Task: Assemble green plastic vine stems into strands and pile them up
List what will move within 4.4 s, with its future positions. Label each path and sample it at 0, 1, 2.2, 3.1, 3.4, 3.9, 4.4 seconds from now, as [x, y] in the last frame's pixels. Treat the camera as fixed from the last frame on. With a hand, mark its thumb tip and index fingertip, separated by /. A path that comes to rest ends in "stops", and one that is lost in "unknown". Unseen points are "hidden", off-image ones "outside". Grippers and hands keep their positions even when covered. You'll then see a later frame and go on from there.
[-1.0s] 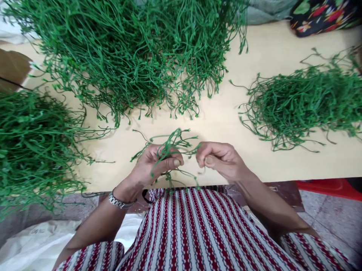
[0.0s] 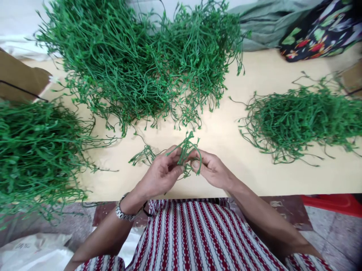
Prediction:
bunch of green plastic vine stems: [186, 153] [186, 152] [193, 153] [196, 161] [195, 157] [199, 164] [199, 166]
left hand: [185, 167]/[184, 168] [190, 164]/[187, 167] [197, 167]/[189, 173] [198, 173]/[193, 178] [197, 169]/[193, 175] [199, 178]/[193, 185] [196, 186]/[192, 187]
right hand: [190, 163]/[185, 164] [193, 165]/[187, 163] [193, 169]/[195, 167] [196, 170]/[194, 171] [196, 170]/[193, 172] [202, 176]/[202, 183] [199, 181]/[203, 189]

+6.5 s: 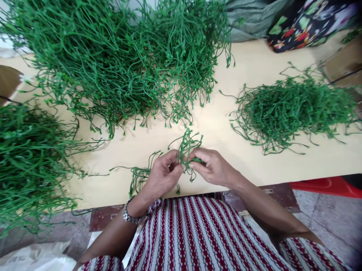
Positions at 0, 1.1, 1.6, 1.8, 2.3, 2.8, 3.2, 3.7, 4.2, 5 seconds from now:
bunch of green plastic vine stems: [186, 151] [178, 156] [174, 150] [172, 148] [167, 142] [167, 142] [166, 142] [173, 140] [173, 141] [169, 148]
green plastic vine strand: [198, 161] [205, 166] outside [304, 93] hidden hidden hidden hidden hidden hidden
left hand: [185, 166]/[185, 167] [186, 178]/[172, 182] unknown
right hand: [189, 163]/[187, 163] [200, 175]/[200, 180] [341, 88]/[329, 82] [317, 82]/[322, 70] [313, 90]/[300, 82] [182, 158]/[179, 144] [181, 154]/[183, 150] [194, 151]/[185, 154] [195, 149]/[182, 146] [187, 154]/[182, 155]

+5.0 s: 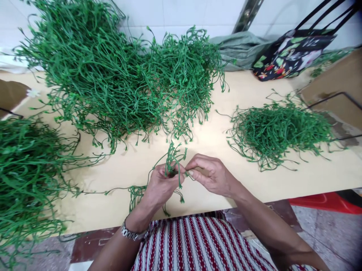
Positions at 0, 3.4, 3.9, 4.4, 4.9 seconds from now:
bunch of green plastic vine stems: [173, 164] hidden hidden [184, 162] [183, 173]

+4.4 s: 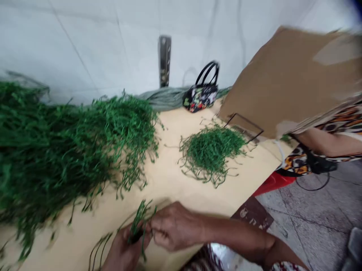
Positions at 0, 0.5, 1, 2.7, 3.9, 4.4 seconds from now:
bunch of green plastic vine stems: [139, 222] [137, 241] [114, 239] [131, 226] [131, 241] [122, 240]
right hand: [156, 234]/[153, 233] [157, 249]/[162, 259] [137, 241]/[134, 234] [200, 163]/[190, 156] [147, 247]/[135, 258] outside/[122, 266]

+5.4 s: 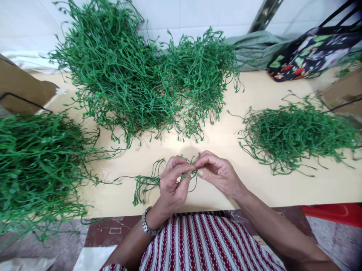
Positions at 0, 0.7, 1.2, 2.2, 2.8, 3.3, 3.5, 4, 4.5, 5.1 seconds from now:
bunch of green plastic vine stems: [191, 169] [198, 174] [194, 175] [198, 197] [196, 182] [200, 187] [199, 186] [199, 182] [199, 180] [201, 178]
left hand: [188, 172]/[197, 169] [194, 179]/[202, 178] [191, 175]/[195, 177] [193, 197]/[188, 209] [189, 182]/[189, 190] [191, 180]/[192, 188] [191, 180]/[194, 187] [196, 176]/[195, 181] [193, 175]/[194, 182] [196, 176]/[199, 183]
right hand: [197, 173]/[195, 170] [208, 174]/[201, 175] [200, 172]/[196, 173] [208, 192]/[214, 202] [201, 180]/[197, 182] [203, 182]/[198, 182] [203, 182]/[201, 184] [205, 179]/[203, 181] [198, 178]/[198, 179] [206, 170]/[202, 175]

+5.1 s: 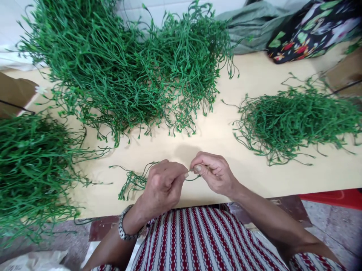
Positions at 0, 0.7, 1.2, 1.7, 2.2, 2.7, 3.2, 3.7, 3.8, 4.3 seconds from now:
bunch of green plastic vine stems: [189, 176] [187, 175] [186, 172] [181, 156] [179, 156] [182, 155] [183, 159] [186, 165] [186, 166] [181, 168]
green plastic vine strand: hidden hidden hidden [215, 144] [194, 152] [200, 149] [199, 155] [200, 157] stops
left hand: [185, 174]/[187, 182] [184, 171]/[187, 177] [181, 167]/[183, 175] [182, 147]/[183, 145] [180, 150]/[179, 141] [182, 160]/[181, 147] [184, 159]/[184, 159] [184, 171]/[184, 180] [183, 173]/[182, 183] [182, 169]/[184, 172]
right hand: [194, 168]/[191, 173] [193, 175]/[192, 176] [205, 153]/[202, 158] [214, 147]/[204, 144] [186, 155]/[184, 158] [189, 152]/[187, 151] [188, 157]/[185, 158] [191, 170]/[192, 175] [192, 172]/[193, 177] [198, 158]/[195, 162]

